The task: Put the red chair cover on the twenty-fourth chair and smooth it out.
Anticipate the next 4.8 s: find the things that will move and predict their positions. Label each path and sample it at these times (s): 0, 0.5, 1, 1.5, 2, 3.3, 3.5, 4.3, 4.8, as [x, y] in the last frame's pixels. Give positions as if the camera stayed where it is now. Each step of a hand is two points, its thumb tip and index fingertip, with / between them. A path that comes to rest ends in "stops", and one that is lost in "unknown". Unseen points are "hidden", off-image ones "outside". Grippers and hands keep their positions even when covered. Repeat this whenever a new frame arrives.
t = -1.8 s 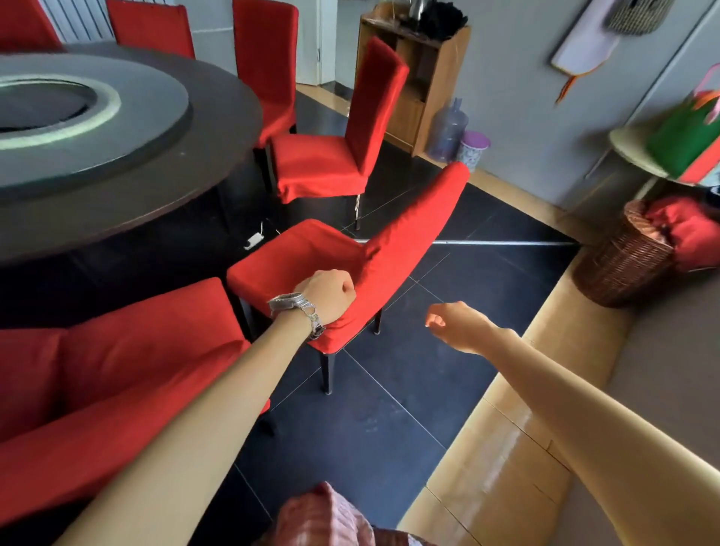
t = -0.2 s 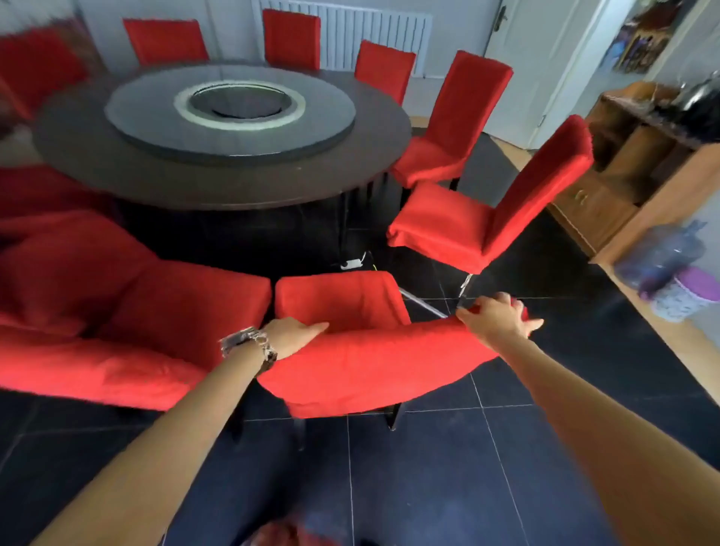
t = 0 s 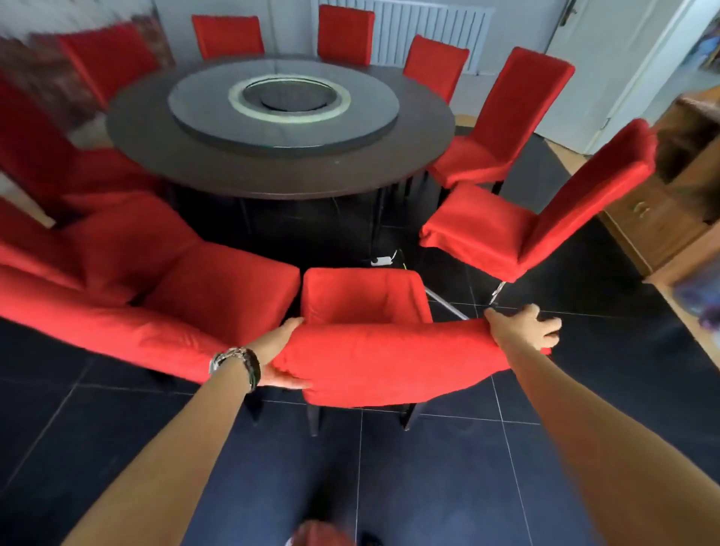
red covered dining chair: [382, 347] [382, 321] [417, 282] [451, 267] [458, 284] [329, 309] stops
left hand: [311, 330]/[299, 339] [329, 304]/[316, 313] [375, 277]/[367, 286] [412, 262]/[405, 278] [407, 264]/[380, 271] [625, 216]/[604, 210] [633, 211]/[613, 206] [636, 170]/[621, 172] [633, 159]/[620, 161]
right hand: [486, 313]/[523, 312] [509, 294]/[512, 293] [523, 245]/[522, 243] [531, 221]/[524, 220] [536, 230]/[535, 220] [694, 221]/[682, 228] [694, 222]/[684, 228] [678, 178]/[669, 183] [678, 155]/[674, 161]

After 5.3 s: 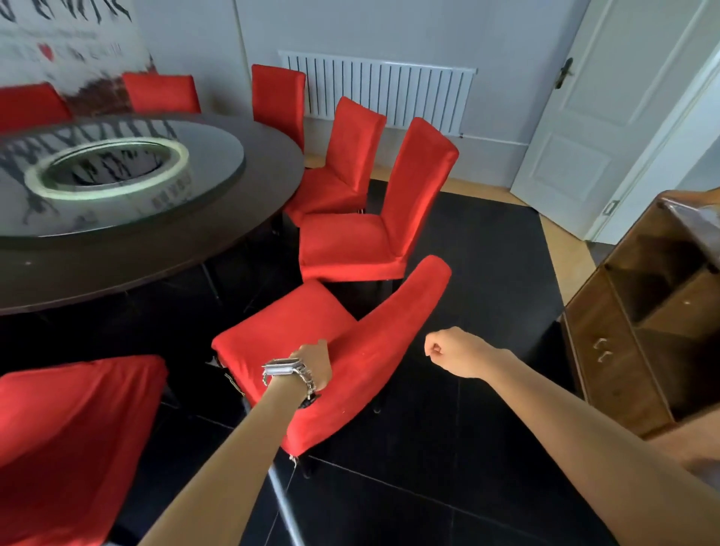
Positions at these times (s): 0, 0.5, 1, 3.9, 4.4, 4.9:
red covered dining chair: [338, 360] [338, 360] [334, 361] [317, 398] [298, 391] [278, 396]
left hand: [314, 363]/[317, 345] [339, 361]/[322, 346] [304, 358]/[301, 378] unknown
right hand: [435, 351]/[430, 359] [417, 321]/[415, 275] [402, 271]/[409, 274] [430, 311]/[426, 314] [391, 299]/[386, 302] [357, 313]/[354, 312]

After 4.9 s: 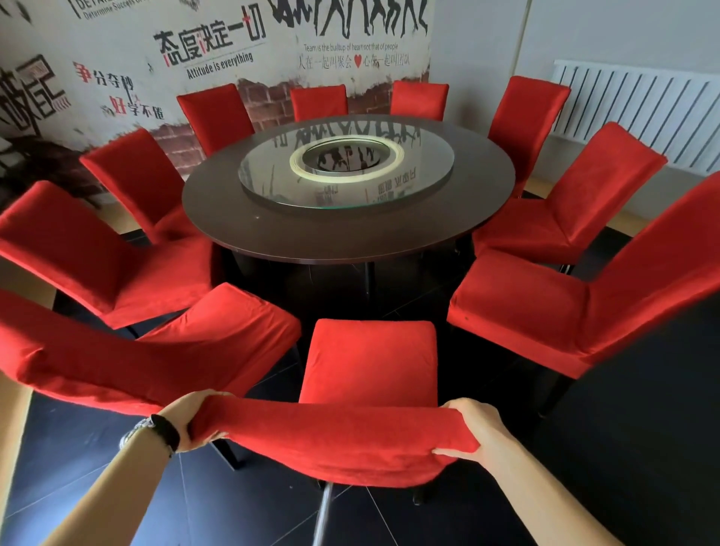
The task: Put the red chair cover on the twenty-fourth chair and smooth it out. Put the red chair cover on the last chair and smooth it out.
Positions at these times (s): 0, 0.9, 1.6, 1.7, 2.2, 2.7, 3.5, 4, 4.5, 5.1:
red covered dining chair: [360, 417] [378, 389] [367, 396] stops
red covered dining chair: [585, 298] [585, 298] [585, 298] [585, 298] [585, 298] [585, 298] [585, 298] [582, 280] [554, 290] [542, 285]
left hand: [229, 400]/[230, 408] [267, 364]/[261, 373] [402, 361]/[377, 344] [450, 351]/[423, 333] [591, 326]/[584, 331] [644, 278]/[637, 282] outside outside [686, 269]/[654, 244] [669, 254]/[635, 248]
right hand: [434, 418]/[435, 413] [458, 357]/[466, 355] [570, 363]/[557, 363] [606, 357]/[587, 362] outside outside outside outside [715, 211]/[687, 185] [689, 188]/[673, 180]

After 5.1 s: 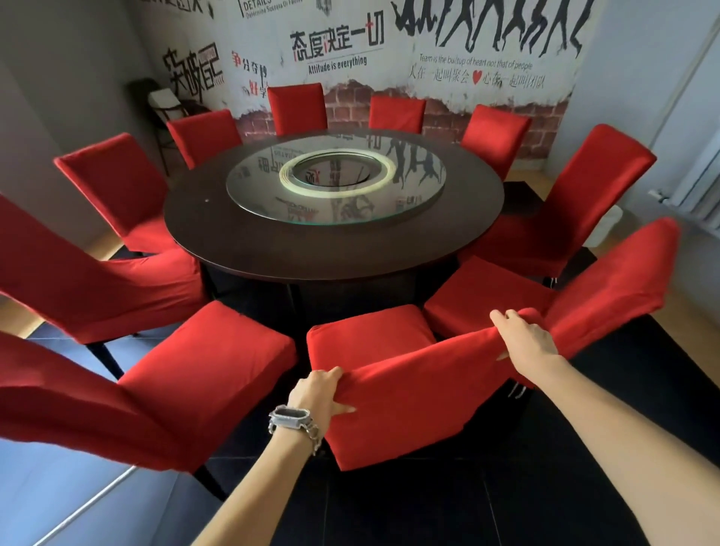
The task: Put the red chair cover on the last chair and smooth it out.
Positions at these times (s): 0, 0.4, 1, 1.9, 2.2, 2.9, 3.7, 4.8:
red covered dining chair: [158, 400] [158, 400] [158, 400] [158, 400] [158, 400] [163, 387] [203, 382] [236, 381]
left hand: [355, 408]/[337, 378] [362, 400]/[338, 370] [259, 448]/[237, 385] outside outside outside outside outside
right hand: [515, 344]/[498, 321] [505, 355]/[494, 314] [352, 350]/[342, 337] [112, 388]/[127, 376] [72, 365]/[90, 357] outside [41, 379]/[66, 350] outside

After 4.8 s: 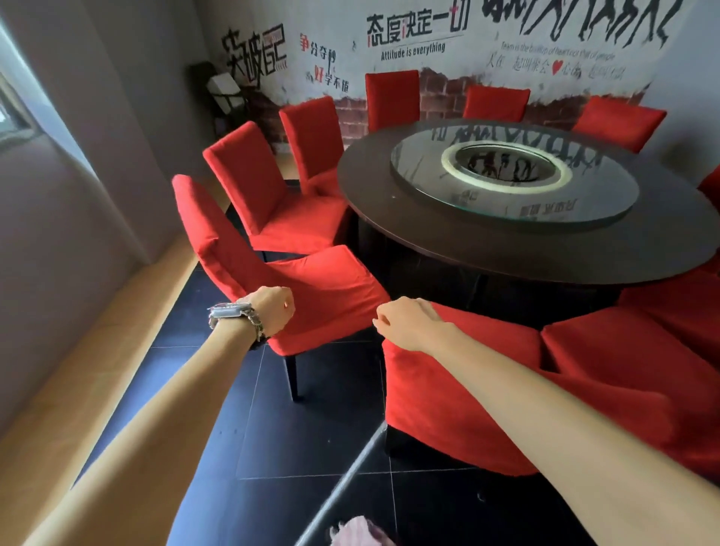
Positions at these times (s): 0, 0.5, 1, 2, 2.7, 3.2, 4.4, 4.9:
red covered dining chair: [281, 287] [281, 287] [281, 287] [273, 276] [284, 281] [284, 287] [301, 318] [329, 315]
left hand: [285, 303]/[288, 314] [248, 237]/[244, 243] [221, 214]/[216, 224] [187, 221]/[206, 194] [188, 219]/[199, 184] [181, 221]/[194, 195] [169, 237]/[178, 228] [217, 240]/[221, 224]
right hand: [378, 315]/[393, 328] [326, 273]/[329, 281] [300, 256]/[305, 263] [206, 236]/[221, 219] [216, 239]/[230, 222] [214, 247]/[228, 228] [228, 288]/[249, 272] [280, 281]/[304, 263]

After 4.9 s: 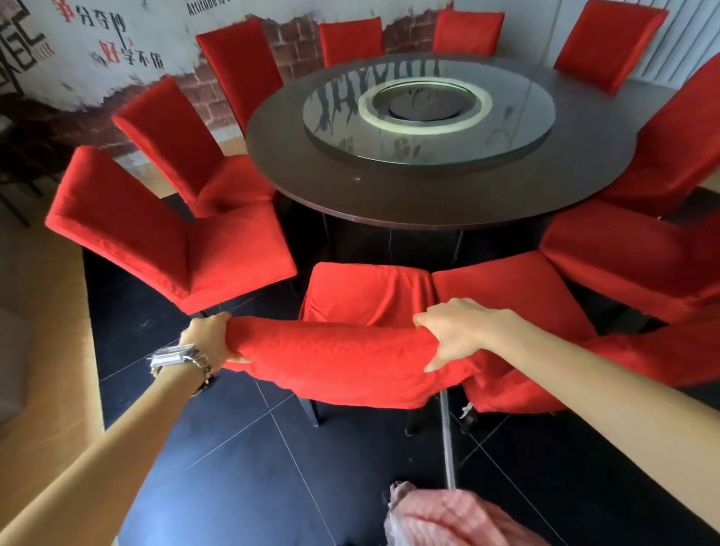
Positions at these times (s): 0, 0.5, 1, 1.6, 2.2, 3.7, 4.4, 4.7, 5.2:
red covered dining chair: [354, 343] [352, 340] [370, 337] stops
red covered dining chair: [178, 242] [178, 242] [178, 242] [178, 242] [178, 242] [173, 234] [191, 254] [187, 251] [296, 304]
left hand: [247, 357]/[229, 328] [247, 378]/[223, 310] [109, 388]/[97, 331] [39, 267]/[40, 233] [6, 216]/[20, 197] [82, 170]/[77, 169] [85, 194]/[100, 201] [63, 162]/[67, 167] [50, 110]/[61, 106]
right hand: [424, 368]/[416, 322] [385, 383]/[404, 326] [178, 380]/[194, 352] [110, 283]/[118, 277] [49, 230]/[65, 230] [74, 229]/[97, 208] [93, 255]/[120, 233] [64, 212]/[106, 209] [74, 158]/[88, 157]

